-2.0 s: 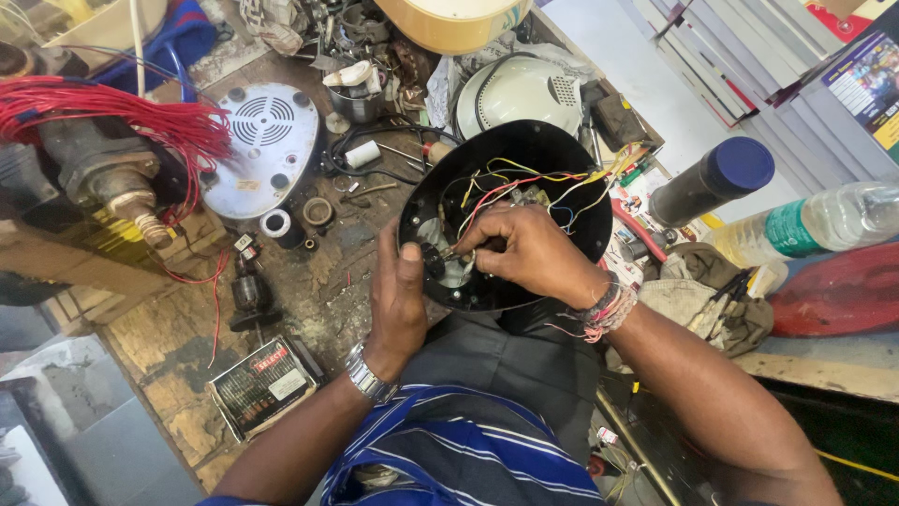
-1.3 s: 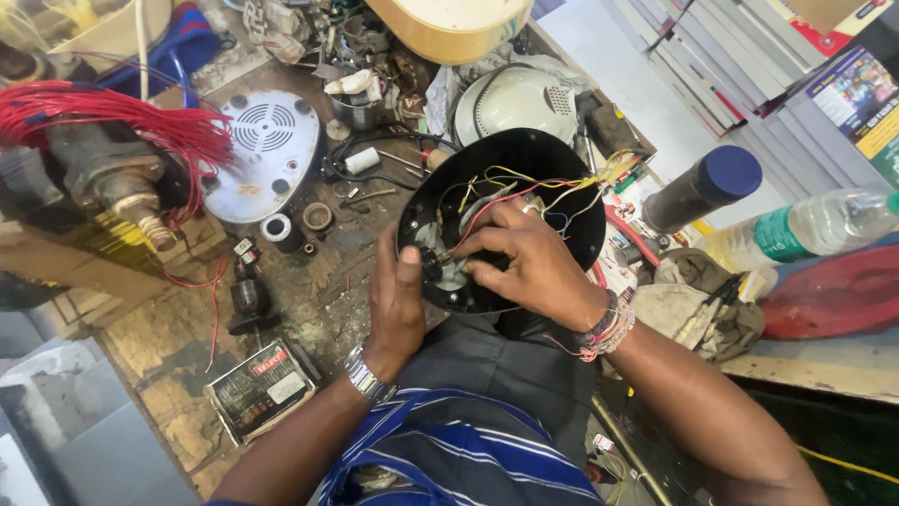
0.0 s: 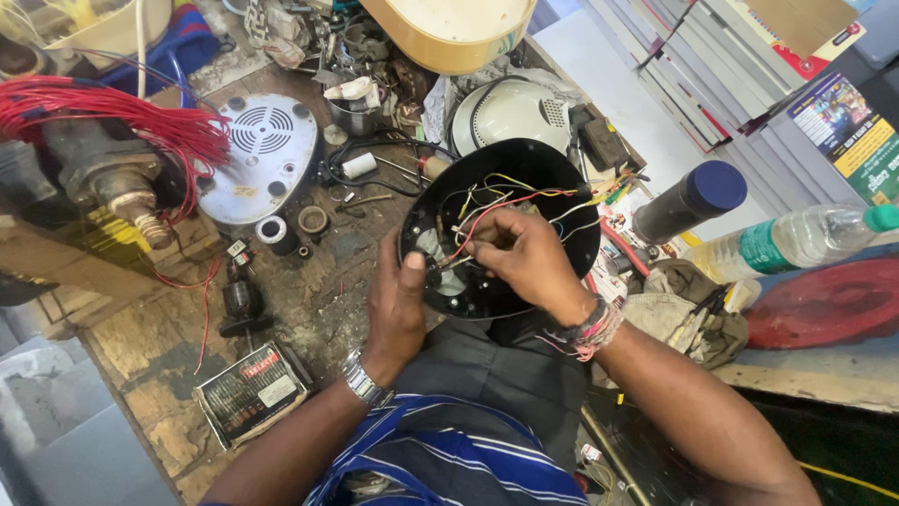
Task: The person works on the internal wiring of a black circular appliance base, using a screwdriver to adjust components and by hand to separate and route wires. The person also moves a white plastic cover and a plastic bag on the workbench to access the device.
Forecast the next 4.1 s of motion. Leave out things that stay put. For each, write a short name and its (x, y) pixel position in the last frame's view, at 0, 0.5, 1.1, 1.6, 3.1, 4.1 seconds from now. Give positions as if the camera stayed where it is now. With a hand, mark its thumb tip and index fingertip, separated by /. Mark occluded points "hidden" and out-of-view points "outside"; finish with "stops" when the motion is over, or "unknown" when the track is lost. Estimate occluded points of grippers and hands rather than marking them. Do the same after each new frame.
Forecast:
black round appliance base with wiring: (500, 229) (500, 230) (501, 229) (500, 234) (437, 225) (446, 228)
left hand: (411, 256)/(409, 222) (412, 257)/(406, 222) (417, 255)/(410, 218) (414, 261)/(407, 222) (356, 239)/(313, 185) (403, 220)/(424, 189)
right hand: (472, 250)/(470, 239) (463, 246)/(460, 244) (461, 245)/(457, 246) (449, 254)/(451, 253) (422, 247)/(412, 209) (519, 253)/(521, 195)

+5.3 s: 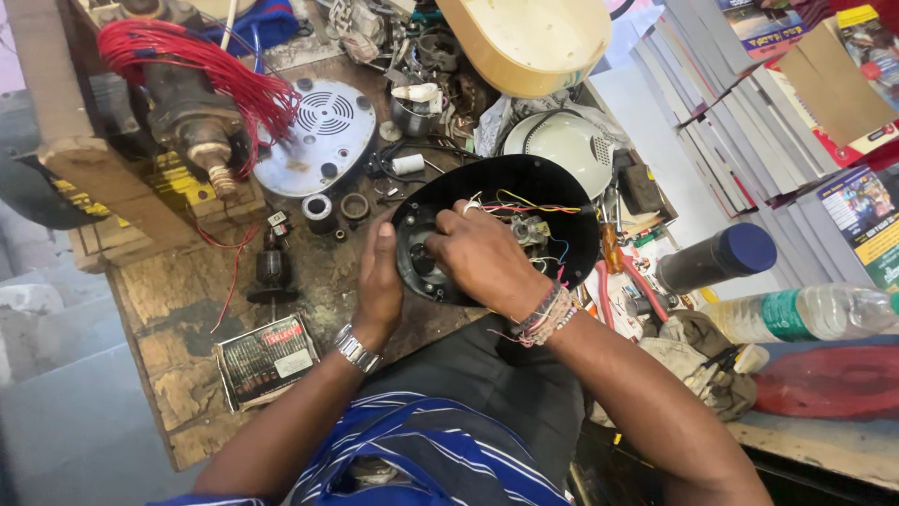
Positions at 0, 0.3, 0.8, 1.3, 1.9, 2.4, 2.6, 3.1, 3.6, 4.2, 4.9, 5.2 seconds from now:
black round appliance base with wiring: (494, 231) (496, 232) (495, 232) (475, 235) (483, 234) (520, 245) (521, 246) (534, 261) (536, 265) (487, 240) (474, 234) (469, 235)
left hand: (383, 229)/(405, 211) (383, 229)/(404, 211) (382, 229)/(406, 214) (363, 224)/(386, 213) (381, 219)/(400, 209) (422, 234)/(435, 218) (427, 235)/(437, 213) (441, 247)/(451, 220) (446, 252)/(453, 225) (391, 229)/(409, 211) (424, 192)/(425, 175) (460, 197)/(452, 192)
right hand: (438, 256)/(434, 252) (442, 258)/(437, 252) (435, 261)/(437, 258) (429, 268)/(415, 244) (464, 214)/(455, 202) (472, 248)/(472, 242) (473, 251)/(475, 242) (487, 276)/(476, 255) (490, 281)/(476, 261) (541, 245)/(538, 203) (542, 233)/(539, 214) (545, 224)/(547, 209)

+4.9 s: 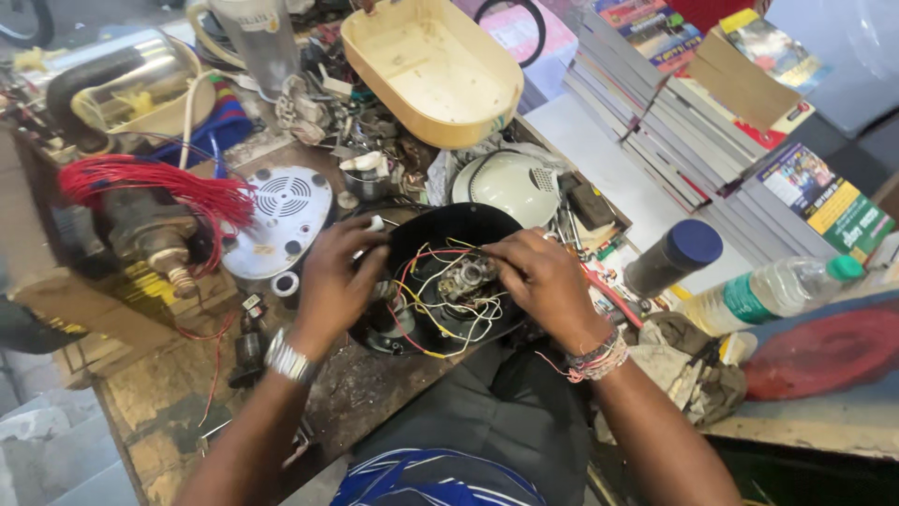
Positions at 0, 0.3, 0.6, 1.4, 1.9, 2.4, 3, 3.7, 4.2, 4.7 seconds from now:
left hand: (382, 251)/(380, 235) (423, 247)/(415, 244) (413, 247)/(407, 243) (417, 223)/(410, 223) (421, 217)/(416, 208) (449, 227)/(449, 220) (472, 202)/(480, 189) (461, 225)/(469, 214) (460, 221)/(461, 210) (390, 213)/(383, 184)
right hand: (498, 267)/(492, 250) (501, 258)/(500, 244) (480, 262)/(481, 233) (484, 232)/(492, 223) (537, 197)/(545, 185) (531, 227)/(533, 212) (479, 260)/(479, 235) (498, 261)/(484, 244) (498, 261)/(501, 257) (512, 253)/(518, 249)

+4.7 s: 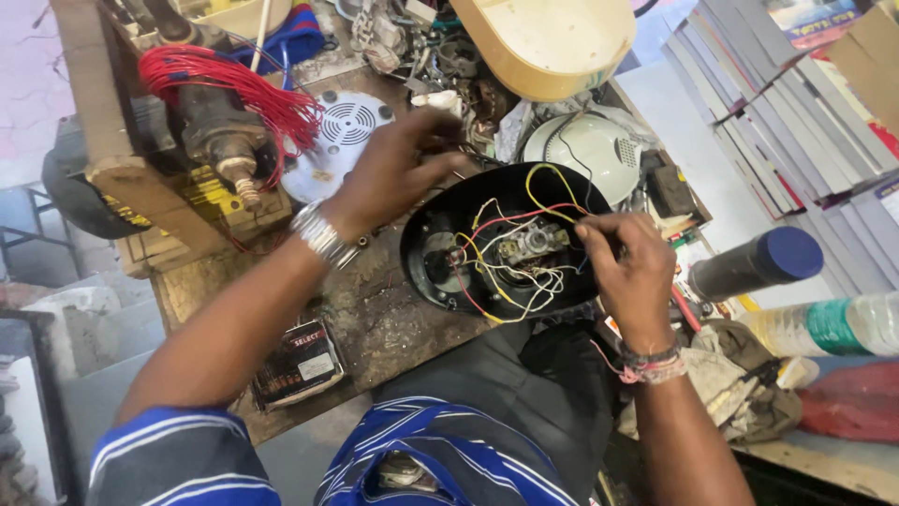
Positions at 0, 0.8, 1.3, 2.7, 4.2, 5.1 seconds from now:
black round appliance base with wiring: (506, 242) (567, 295) (578, 363) (554, 403) (542, 408) (540, 411)
small tan bottle with red cap: hidden (508, 194) (508, 194) (515, 210) (453, 214) (453, 214)
left hand: (461, 160)/(458, 127) (435, 275)/(430, 252) (510, 284)/(506, 263) (497, 221)/(505, 208) (501, 257)/(504, 250) (533, 271)/(520, 273)
right hand: (581, 226)/(588, 224) (645, 314)/(645, 313) (667, 359)/(669, 353) (651, 393)/(649, 387) (635, 397)/(636, 392) (634, 404)/(634, 397)

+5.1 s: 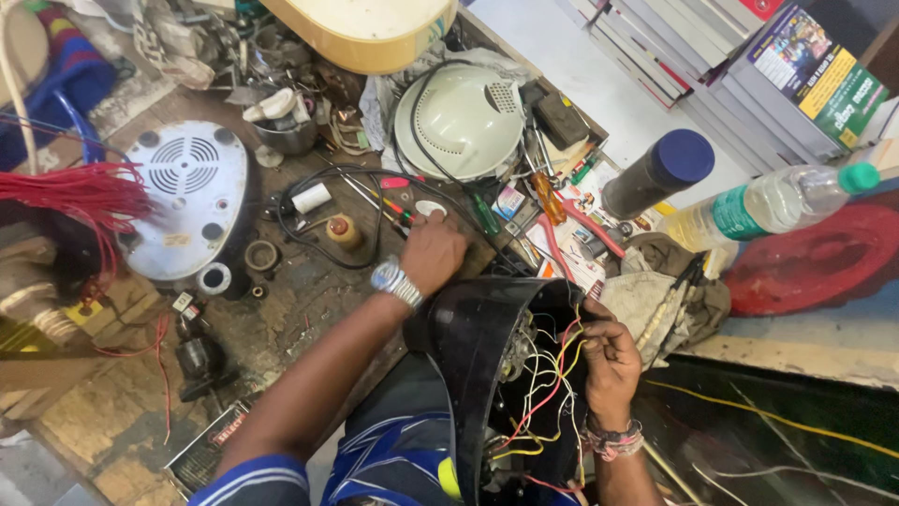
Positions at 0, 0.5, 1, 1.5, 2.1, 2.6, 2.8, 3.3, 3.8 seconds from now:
black round appliance base with wiring: (506, 382) (508, 384) (516, 386) (502, 366) (451, 329) (485, 351) (481, 350) (446, 320) (451, 313)
left hand: (459, 240)/(449, 246) (487, 197)/(481, 206) (422, 280)/(422, 267) (410, 332)/(419, 310) (352, 281)/(358, 262) (353, 183)/(345, 157) (347, 147)/(341, 115) (342, 427)/(350, 333) (319, 213)/(319, 211)
right hand: (589, 338)/(588, 331) (592, 341)/(591, 334) (599, 341)/(598, 336) (582, 312)/(581, 303) (529, 284)/(528, 279) (556, 313)/(556, 308) (551, 311)/(553, 306) (522, 281)/(524, 277) (526, 276)/(526, 272)

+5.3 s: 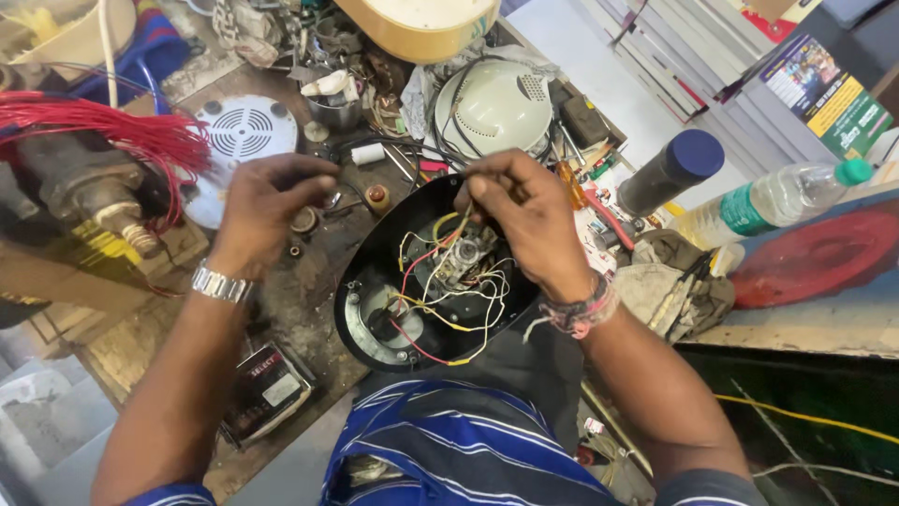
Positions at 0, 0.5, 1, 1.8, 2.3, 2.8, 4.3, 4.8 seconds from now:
orange-handled screwdriver: (567, 180) (567, 180) (567, 180) (567, 180) (567, 180) (567, 180) (564, 171) (676, 138)
left hand: (329, 187)/(334, 176) (423, 191)/(431, 176) (420, 195)/(422, 183) (443, 213)/(451, 207) (456, 249)/(464, 240) (443, 231)/(446, 226) (443, 239)/(443, 239) (447, 242)/(453, 242)
right hand: (476, 182)/(468, 172) (445, 199)/(442, 182) (436, 208)/(435, 196) (462, 224)/(454, 200) (491, 248)/(485, 234) (481, 225)/(472, 218) (564, 197)/(572, 175) (703, 131)/(728, 112)

